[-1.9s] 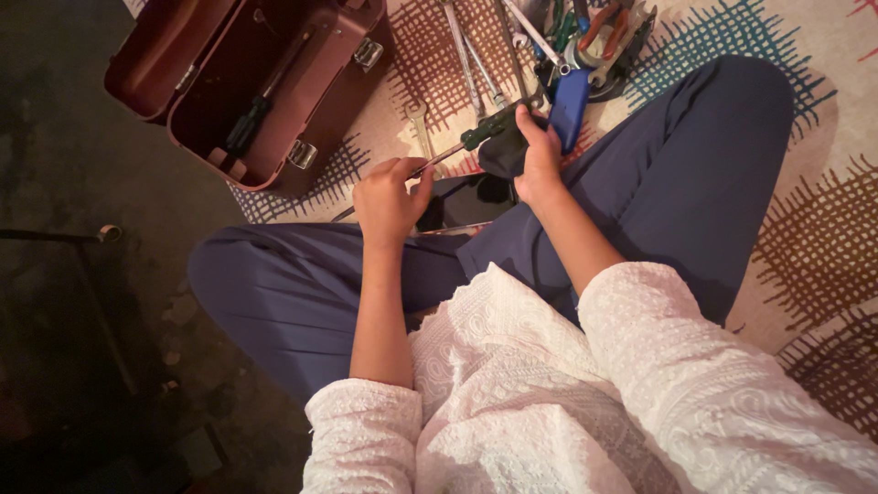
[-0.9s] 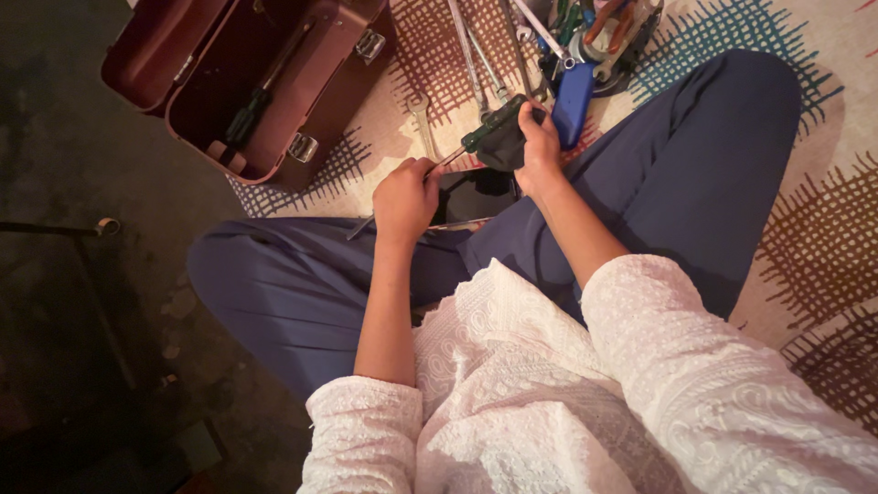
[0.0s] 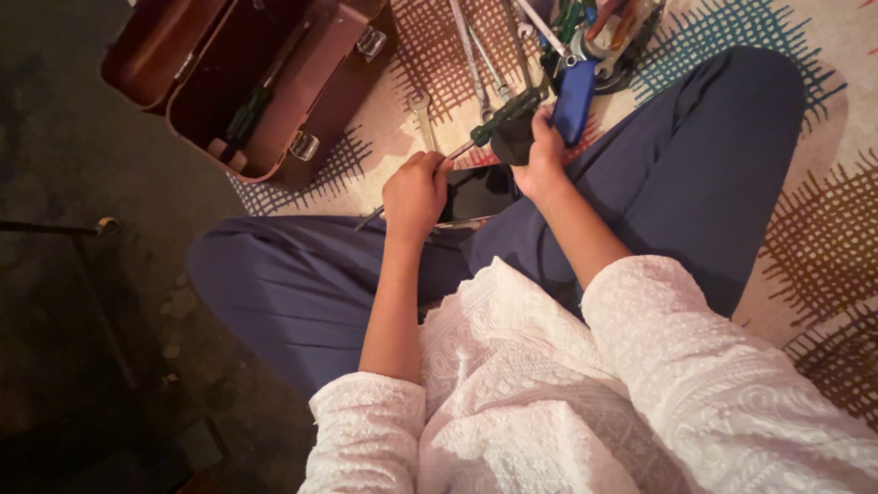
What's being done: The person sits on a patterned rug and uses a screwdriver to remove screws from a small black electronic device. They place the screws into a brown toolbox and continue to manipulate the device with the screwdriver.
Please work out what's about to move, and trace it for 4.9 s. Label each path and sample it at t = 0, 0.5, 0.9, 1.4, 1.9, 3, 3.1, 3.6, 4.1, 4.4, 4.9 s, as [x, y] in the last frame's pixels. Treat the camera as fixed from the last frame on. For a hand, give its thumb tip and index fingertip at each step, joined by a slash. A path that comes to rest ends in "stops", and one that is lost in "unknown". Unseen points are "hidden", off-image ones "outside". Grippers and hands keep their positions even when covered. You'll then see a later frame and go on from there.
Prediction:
right hand: [540, 110]/[528, 109] [542, 101]/[533, 100] [520, 106]/[523, 96] [527, 105]/[525, 95] [534, 105]/[519, 96] [531, 102]/[521, 88] [531, 109]/[520, 95] [520, 106]/[517, 99] [516, 110]/[513, 101] [523, 107]/[518, 104] [529, 106]/[522, 102]

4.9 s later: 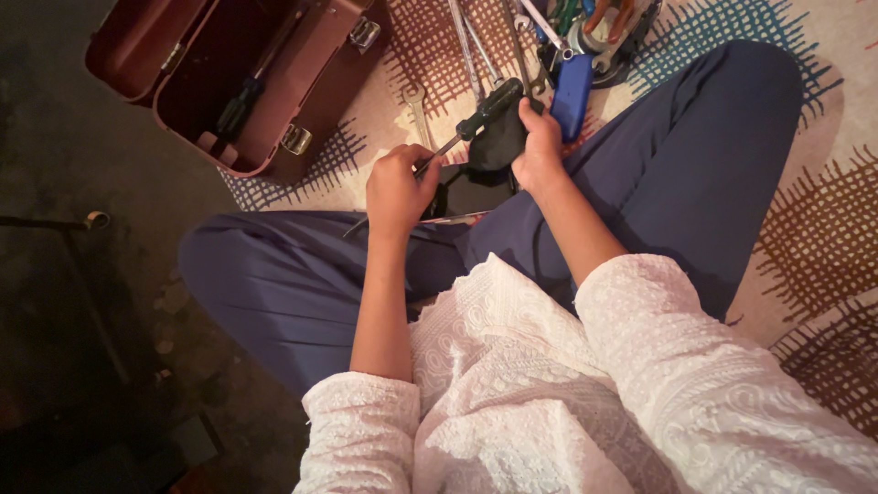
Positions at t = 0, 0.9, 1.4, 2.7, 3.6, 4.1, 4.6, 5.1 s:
right hand: [524, 100]/[517, 96] [518, 91]/[504, 92] [511, 106]/[491, 90] [539, 93]/[513, 87] [528, 90]/[511, 90] [531, 95]/[510, 89] [528, 97]/[518, 93] [528, 96]/[520, 92]

